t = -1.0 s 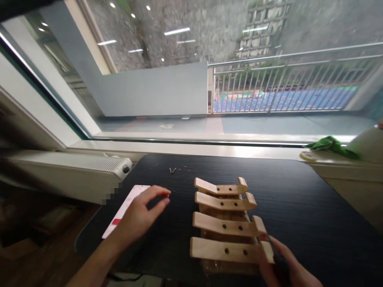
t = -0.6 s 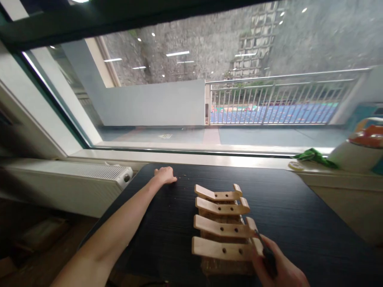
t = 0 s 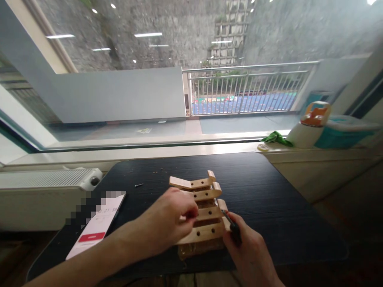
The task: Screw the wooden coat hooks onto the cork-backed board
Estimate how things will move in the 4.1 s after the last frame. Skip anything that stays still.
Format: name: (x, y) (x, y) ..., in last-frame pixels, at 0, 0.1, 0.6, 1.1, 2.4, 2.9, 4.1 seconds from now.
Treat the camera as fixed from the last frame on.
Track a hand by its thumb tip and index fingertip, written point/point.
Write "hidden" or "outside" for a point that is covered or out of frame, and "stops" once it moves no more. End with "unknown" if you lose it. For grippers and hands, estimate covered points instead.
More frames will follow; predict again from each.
wooden coat hook: (203, 233) (203, 233) (215, 231) (216, 231) (215, 234) stops
left hand: (192, 214)/(192, 220) (207, 229)/(207, 236) (219, 229)/(215, 237) (215, 229)/(216, 233) (213, 229)/(217, 240) (222, 240)/(223, 250) (219, 238)/(217, 245)
right hand: (231, 228)/(224, 215) (231, 229)/(224, 215) (233, 229)/(224, 215) (231, 229)/(224, 214) (230, 233)/(224, 220) stops

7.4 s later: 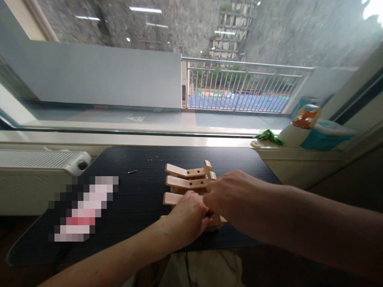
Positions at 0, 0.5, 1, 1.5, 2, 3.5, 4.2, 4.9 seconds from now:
left hand: (213, 218)/(214, 215) (210, 227)/(208, 218) (208, 224)/(205, 222) (209, 227)/(206, 222) (208, 224)/(207, 220) (210, 219)/(210, 221) (209, 219)/(209, 223) (209, 218)/(209, 220)
right hand: (218, 211)/(218, 218) (224, 211)/(226, 218) (220, 212)/(220, 212) (219, 216)/(220, 217) (217, 217)/(215, 216) (222, 215)/(222, 219) (221, 214)/(222, 210) (228, 211)/(222, 213)

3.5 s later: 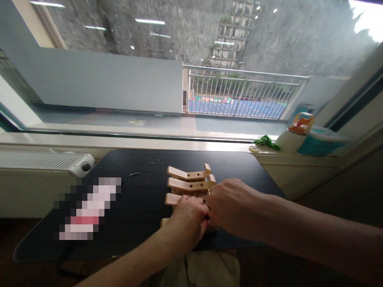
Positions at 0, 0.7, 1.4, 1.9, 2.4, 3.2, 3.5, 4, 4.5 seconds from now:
black-handled screwdriver: hidden (214, 207) (214, 209) hidden hidden (214, 210) (211, 213) (213, 212) (208, 216)
right hand: (220, 214)/(220, 218) (219, 213)/(220, 210) (225, 210)/(220, 212) (221, 209)/(222, 213) (220, 209)/(222, 213) (225, 213)/(225, 211) (221, 214)/(222, 218) (222, 214)/(227, 218) (216, 215)/(221, 222)

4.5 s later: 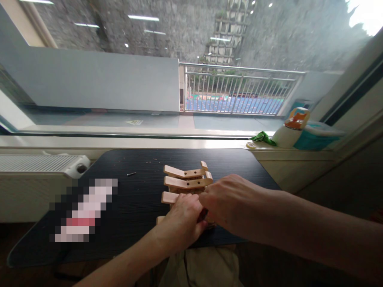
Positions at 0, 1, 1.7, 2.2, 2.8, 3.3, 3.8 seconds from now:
black-handled screwdriver: (204, 213) (209, 206) (204, 213) hidden hidden hidden hidden
right hand: (211, 212)/(217, 219) (213, 208)/(217, 204) (209, 211)/(214, 215) (214, 208)/(221, 217) (218, 210)/(221, 213) (217, 209)/(222, 217) (211, 210)/(216, 220)

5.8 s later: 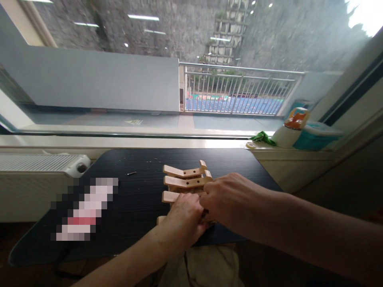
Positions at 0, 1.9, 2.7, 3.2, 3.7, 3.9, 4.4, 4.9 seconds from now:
black-handled screwdriver: hidden hidden (246, 222) (220, 222) (221, 225) (231, 227) (217, 248) (218, 241)
wooden coat hook: (190, 220) (189, 221) (196, 218) (202, 214) (205, 192) (196, 190) (200, 202) (206, 207)
small metal screw: hidden hidden hidden hidden hidden (200, 208) (204, 214) (209, 212)
left hand: (207, 221)/(208, 214) (201, 218)/(202, 216) (204, 217)/(203, 224) (202, 222)/(206, 216) (205, 204)/(205, 199) (200, 205)/(197, 199) (204, 213)/(204, 207) (209, 204)/(213, 213)

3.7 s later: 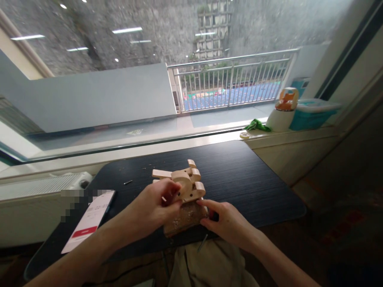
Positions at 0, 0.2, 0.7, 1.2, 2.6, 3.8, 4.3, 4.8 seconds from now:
black-handled screwdriver: (211, 220) (218, 220) (201, 242) (202, 235) (226, 242) (211, 219) (225, 218) hidden
wooden coat hook: (185, 191) (178, 190) (183, 200) (188, 205) (194, 229) (188, 214) (195, 222) (191, 212)
small metal screw: hidden (182, 206) (188, 212) (193, 209) hidden hidden hidden (180, 205)
left hand: (184, 202)/(186, 197) (179, 203)/(182, 198) (184, 210)/(190, 204) (188, 201)/(197, 209) (164, 196)/(169, 198) (163, 218)/(172, 211) unknown
right hand: (203, 220)/(196, 204) (212, 215)/(206, 219) (194, 220)/(191, 225) (195, 211)/(195, 224) (219, 217)/(212, 214) (207, 204)/(201, 199) (215, 216)/(209, 211) (207, 204)/(203, 202)

